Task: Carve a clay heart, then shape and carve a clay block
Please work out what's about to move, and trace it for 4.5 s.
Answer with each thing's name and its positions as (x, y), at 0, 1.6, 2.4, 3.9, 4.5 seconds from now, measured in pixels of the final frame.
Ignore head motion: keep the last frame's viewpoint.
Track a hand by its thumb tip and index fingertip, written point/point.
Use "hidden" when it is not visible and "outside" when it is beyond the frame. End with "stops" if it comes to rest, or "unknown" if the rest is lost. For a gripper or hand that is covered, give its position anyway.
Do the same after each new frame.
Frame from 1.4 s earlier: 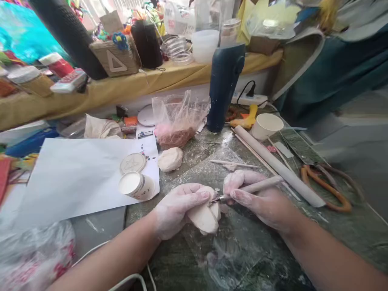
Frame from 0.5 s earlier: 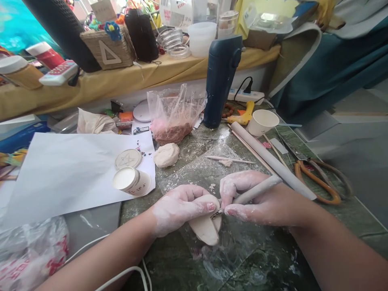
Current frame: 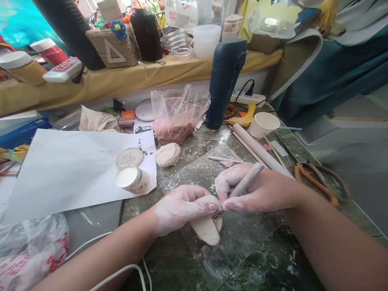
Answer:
flat beige clay piece: (207, 224) hidden (203, 219) (189, 189) (191, 190)
gray-handled carving knife: (241, 186) (267, 246) (244, 239) (262, 196) (260, 193)
right hand: (225, 214)/(224, 209) (251, 234)/(238, 217) (221, 225)/(212, 215) (255, 188)/(239, 184) (252, 194)/(243, 182)

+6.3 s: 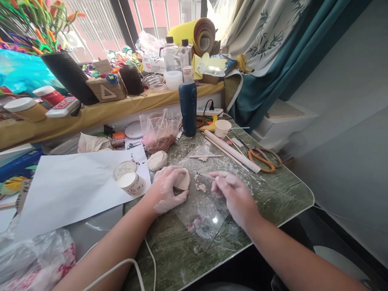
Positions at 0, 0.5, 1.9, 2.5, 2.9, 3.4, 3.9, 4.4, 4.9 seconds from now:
gray-handled carving knife: (217, 179) (218, 169) (205, 158) (200, 159) stops
left hand: (185, 191)/(187, 175) (184, 192)/(188, 173) (184, 183)/(189, 171) stops
right hand: (216, 179)/(209, 181) (215, 165)/(211, 169) (198, 151)/(200, 159) (196, 158)/(196, 156) stops

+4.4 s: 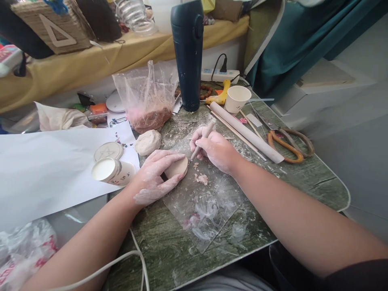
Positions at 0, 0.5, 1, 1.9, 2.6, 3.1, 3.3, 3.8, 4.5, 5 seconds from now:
flat beige clay piece: (177, 167) (177, 167) (177, 167) (177, 169) (177, 170) (178, 172) (174, 171) (173, 168) (171, 170) (169, 172)
gray-handled carving knife: (202, 140) (201, 142) (201, 143) (234, 180) (236, 162) (208, 149) (212, 145) (214, 142) (213, 158) (211, 161)
right hand: (196, 145)/(195, 141) (196, 145)/(195, 141) (195, 146)/(194, 144) (228, 184)/(225, 181) (237, 161)/(233, 159) (204, 144)/(205, 149) (208, 136)/(209, 144) (218, 134)/(215, 138) (213, 157)/(208, 157) (212, 162)/(208, 160)

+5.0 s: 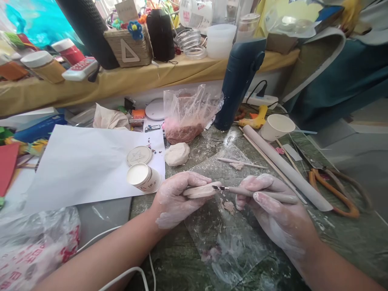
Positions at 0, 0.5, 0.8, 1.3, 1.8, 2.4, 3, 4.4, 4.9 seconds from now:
gray-handled carving knife: (256, 194) (254, 196) (259, 195) (256, 197) (253, 197) (250, 200) (246, 201) (249, 221) (249, 219)
left hand: (212, 196)/(208, 191) (211, 196)/(208, 189) (212, 196)/(210, 191) (211, 197)/(210, 190) (214, 199)/(211, 191) (216, 202)/(215, 192) (217, 204)/(216, 195) (209, 188)/(207, 181) (210, 188)/(207, 182)
right hand: (256, 195)/(252, 191) (254, 197)/(251, 195) (257, 197)/(255, 194) (254, 198)/(252, 197) (252, 199)/(249, 196) (248, 201)/(245, 199) (243, 203)/(241, 202) (275, 247)/(250, 232) (275, 246)/(257, 232)

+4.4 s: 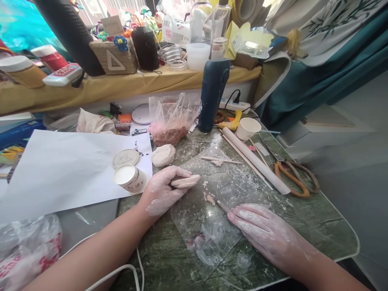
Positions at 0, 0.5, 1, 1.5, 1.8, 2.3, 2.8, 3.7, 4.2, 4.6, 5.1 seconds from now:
gray-handled carving knife: (227, 210) (227, 208) (240, 200) (241, 198) (219, 177) (217, 183) (214, 186) (215, 186) (210, 188) (217, 184) (213, 188)
left hand: (192, 184)/(190, 178) (193, 184)/(190, 179) (193, 184)/(190, 179) (192, 184)/(191, 180) (192, 185)/(191, 181) (193, 186)/(190, 181) (194, 187)/(191, 181) (196, 189)/(193, 183) stops
right hand: (248, 229)/(228, 218) (249, 229)/(232, 216) (248, 200)/(242, 205) (251, 201)/(247, 200) (229, 181)/(226, 182) (225, 180)/(223, 182) (220, 182)/(219, 185) (222, 183)/(220, 186) (216, 185)/(216, 189) (223, 180)/(222, 184) (220, 183)/(219, 187)

